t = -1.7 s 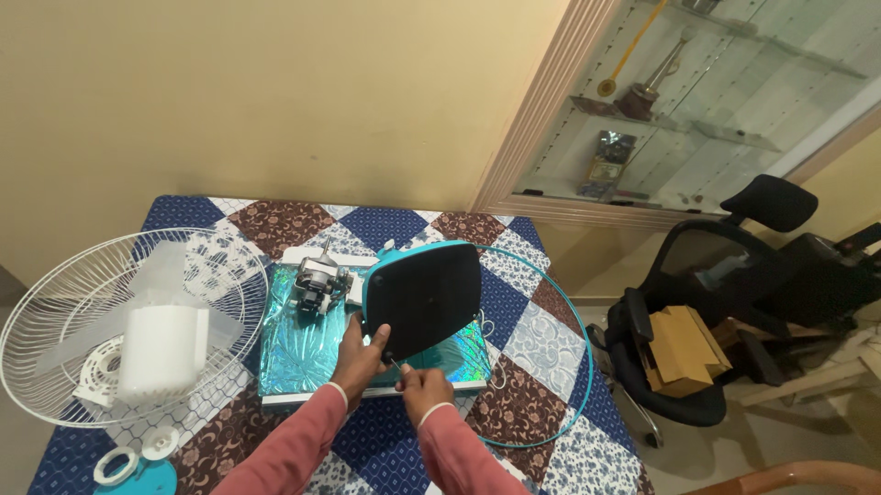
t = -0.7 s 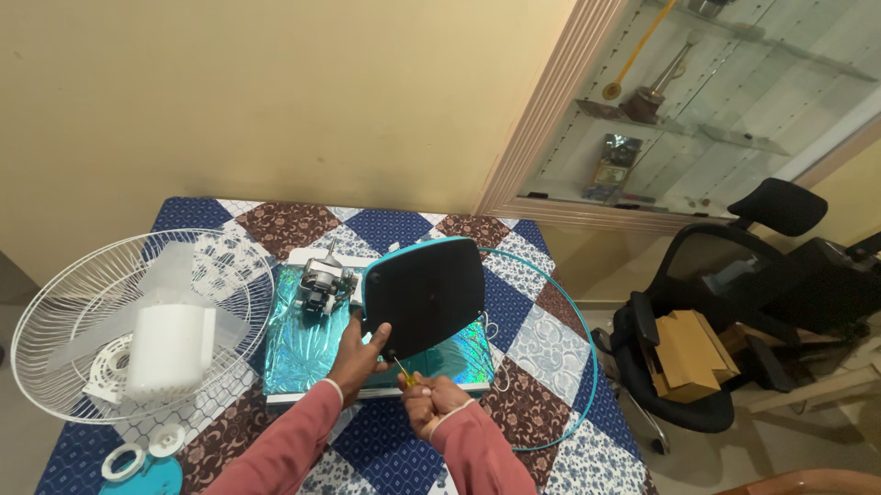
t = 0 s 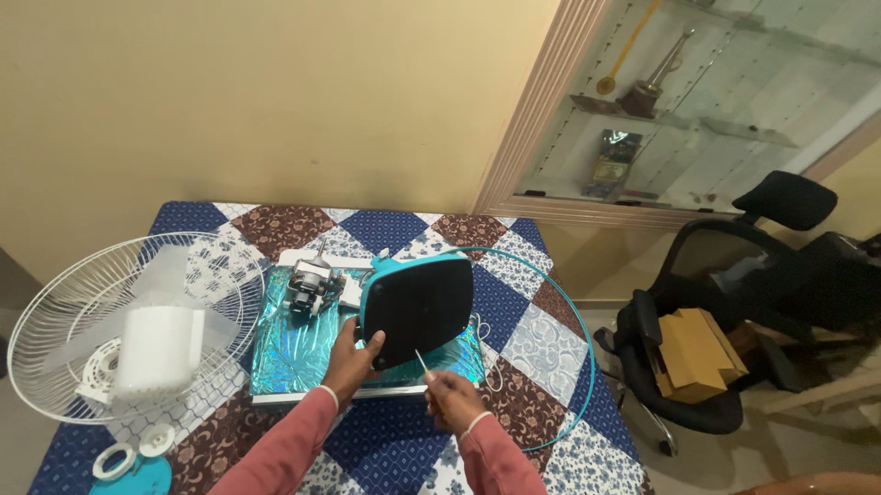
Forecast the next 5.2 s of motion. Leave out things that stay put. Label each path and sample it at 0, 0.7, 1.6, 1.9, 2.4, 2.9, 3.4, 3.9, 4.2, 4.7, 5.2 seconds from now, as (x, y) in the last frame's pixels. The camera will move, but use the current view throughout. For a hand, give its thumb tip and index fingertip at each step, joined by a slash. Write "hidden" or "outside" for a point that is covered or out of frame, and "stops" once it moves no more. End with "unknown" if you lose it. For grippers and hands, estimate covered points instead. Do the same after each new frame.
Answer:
teal fan base with black underside: (416, 305) (445, 331) (429, 326) (429, 326) (419, 323) (429, 318) (442, 316) (452, 324) (455, 331) stops
yellow-handled screwdriver: (428, 374) (464, 388) hidden hidden (446, 334) (444, 355) (448, 371) (465, 365) (495, 400) (511, 420) (513, 408)
left hand: (383, 333)/(371, 318) (375, 363)/(348, 347) (332, 365)/(320, 350) (336, 366)/(329, 350) (378, 362)/(372, 323) (398, 359)/(389, 326) (417, 347)/(400, 335) (425, 361)/(407, 347) (423, 371)/(398, 349) (413, 396)/(392, 374) (419, 395)/(394, 368)
right hand: (428, 372)/(425, 381) (458, 393)/(455, 392) unknown

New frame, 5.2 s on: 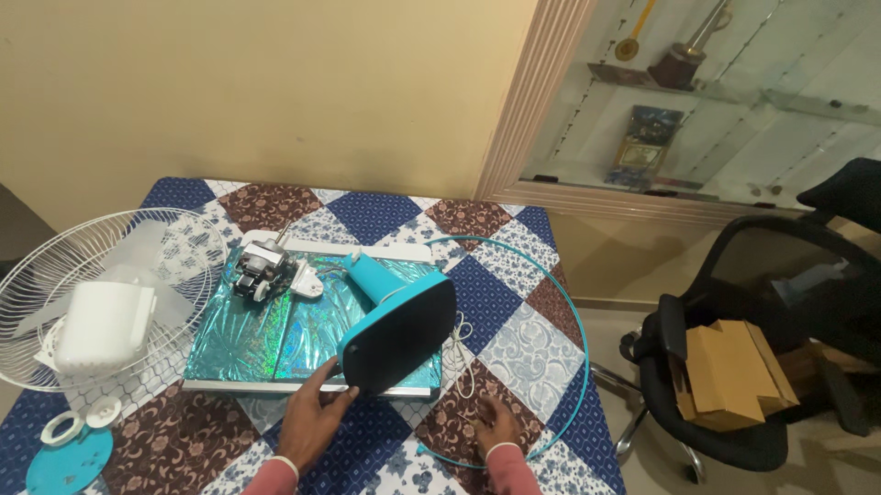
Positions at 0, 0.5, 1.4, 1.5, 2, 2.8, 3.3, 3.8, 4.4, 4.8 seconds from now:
teal fan base with black underside: (396, 325) (392, 317) (422, 289) (421, 289) (421, 288) (417, 253) (413, 248) (415, 242) (392, 246) (392, 246)
metal fan motor with white bracket: (264, 271) (264, 271) (258, 254) (262, 254) (272, 262) (252, 280) stops
left hand: (355, 390)/(336, 358) (353, 388)/(346, 353) (241, 300)/(241, 247) (249, 303)/(243, 239) (262, 301)/(248, 245) (253, 322)/(223, 276) (238, 337)/(220, 286) (227, 369)/(223, 348) (116, 421)/(125, 410) (63, 452)/(78, 434)
right hand: (473, 417)/(483, 392) (350, 377)/(424, 326) (418, 346)/(453, 312) (419, 348)/(451, 312) (420, 350)/(449, 316) (427, 313)/(448, 271) (423, 312)/(451, 260) (433, 309)/(456, 263) (355, 349)/(356, 316) (190, 436)/(178, 398)

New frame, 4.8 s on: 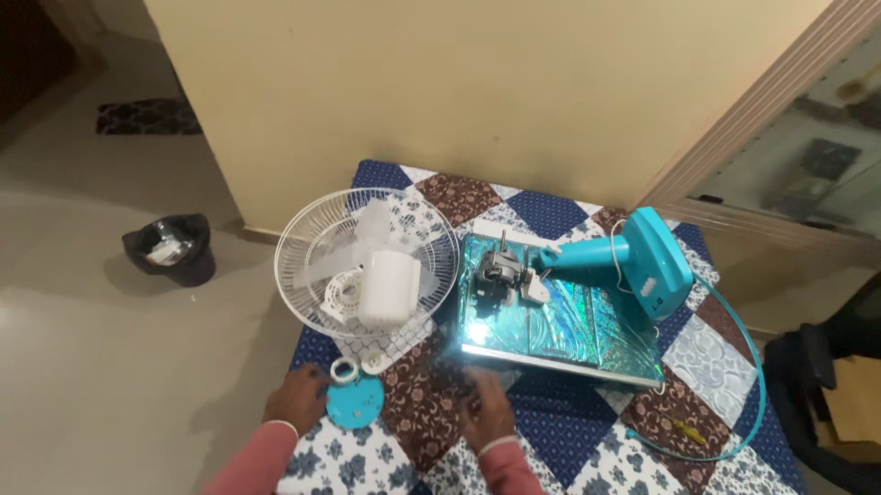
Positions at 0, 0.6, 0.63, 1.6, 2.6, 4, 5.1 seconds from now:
left hand: (327, 401)/(332, 386) (325, 420)/(333, 399) (326, 419)/(334, 400) (345, 420)/(349, 415) (352, 426)/(349, 418) (370, 408)/(370, 409) (455, 400)/(455, 400)
right hand: (472, 400)/(470, 368) (462, 448)/(456, 413) (457, 450)/(452, 415) (372, 435)/(367, 411) (369, 426)/(370, 415) (385, 405)/(385, 400) (465, 394)/(455, 394)

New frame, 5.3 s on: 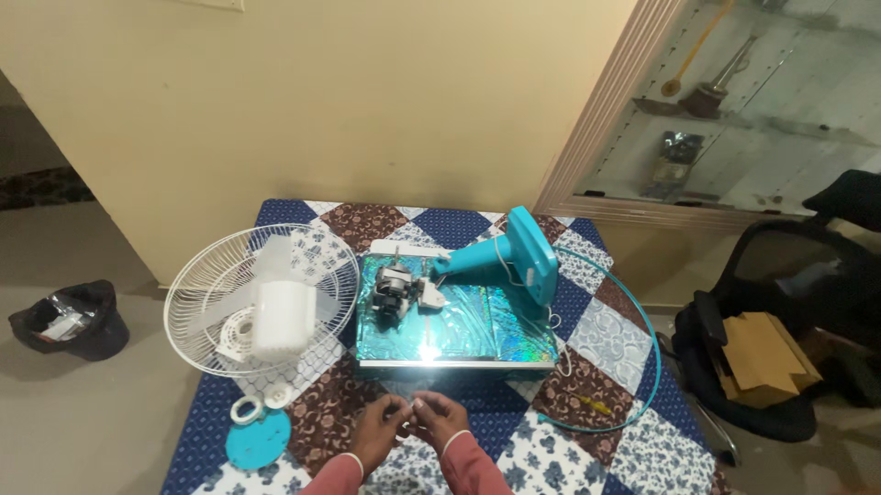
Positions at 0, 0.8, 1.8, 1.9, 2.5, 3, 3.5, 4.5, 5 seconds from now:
left hand: (409, 407)/(409, 411) (454, 406)/(452, 406) (454, 353)/(451, 351) (450, 347)/(447, 344) (430, 319)/(431, 320) (424, 318)/(425, 318) (404, 324)/(404, 320) (323, 373)/(325, 363) (274, 385)/(275, 379)
right hand: (419, 402)/(414, 399) (460, 403)/(453, 399) (461, 355)/(453, 351) (457, 348)/(449, 344) (439, 323)/(438, 318) (430, 323)/(430, 314) (411, 323)/(408, 315) (338, 362)/(334, 351) (309, 414)/(304, 412)

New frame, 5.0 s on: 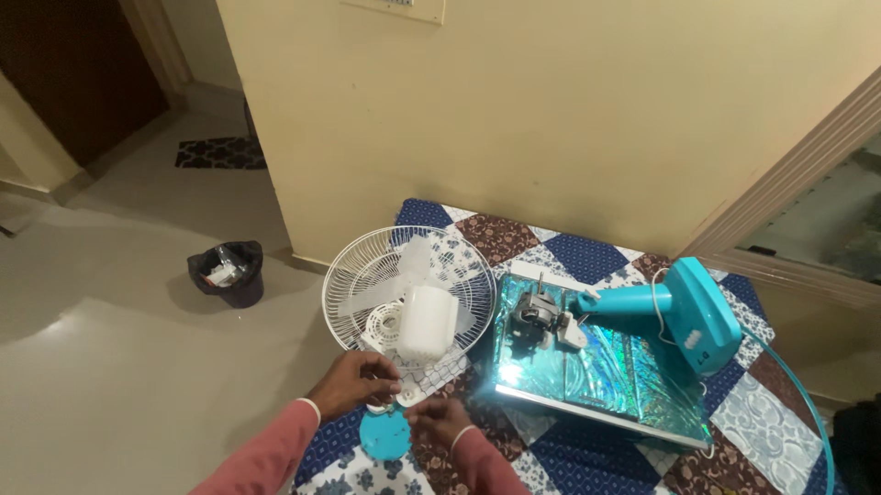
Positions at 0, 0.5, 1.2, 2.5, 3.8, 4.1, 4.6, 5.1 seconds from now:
left hand: (394, 388)/(393, 381) (379, 403)/(381, 394) (364, 447)/(366, 437) (406, 447)/(408, 437) (625, 493)/(631, 486) (654, 485)/(656, 474) (646, 466)/(636, 454) (604, 405)/(597, 399)
right hand: (413, 420)/(408, 417) (409, 445)/(405, 433) (393, 446)/(384, 434) (433, 425)/(430, 419) (619, 475)/(622, 460) (648, 467)/(646, 461) (640, 449)/(629, 451) (596, 401)/(588, 404)

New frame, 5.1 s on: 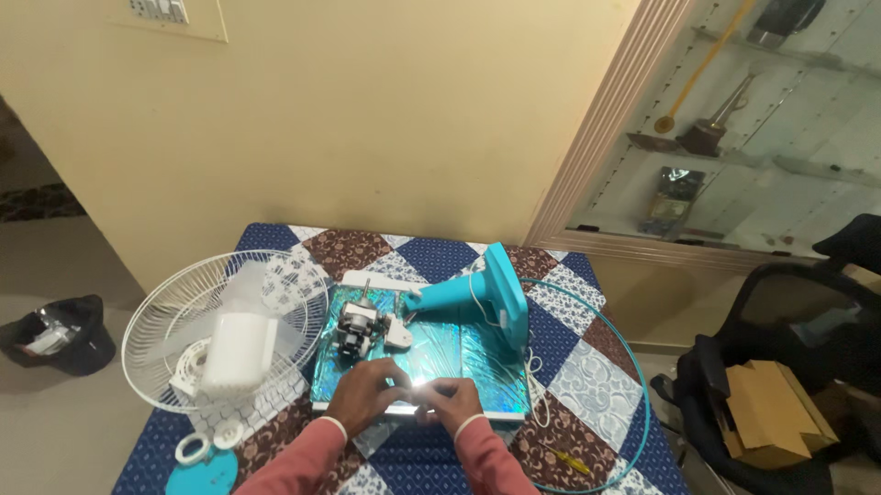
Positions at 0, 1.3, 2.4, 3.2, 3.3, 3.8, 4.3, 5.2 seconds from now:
left hand: (410, 394)/(404, 390) (354, 349)/(348, 349) (349, 329)/(352, 329) (327, 341)/(331, 343) (323, 346)/(327, 350) (345, 350)/(346, 350) (379, 348)/(379, 349) (416, 351)/(416, 363)
right hand: (420, 392)/(416, 397) (384, 367)/(386, 356) (377, 354)/(378, 335) (379, 344)/(380, 331) (380, 342)/(381, 330) (382, 356)/(381, 337) (384, 360)/(386, 340) (418, 364)/(421, 358)

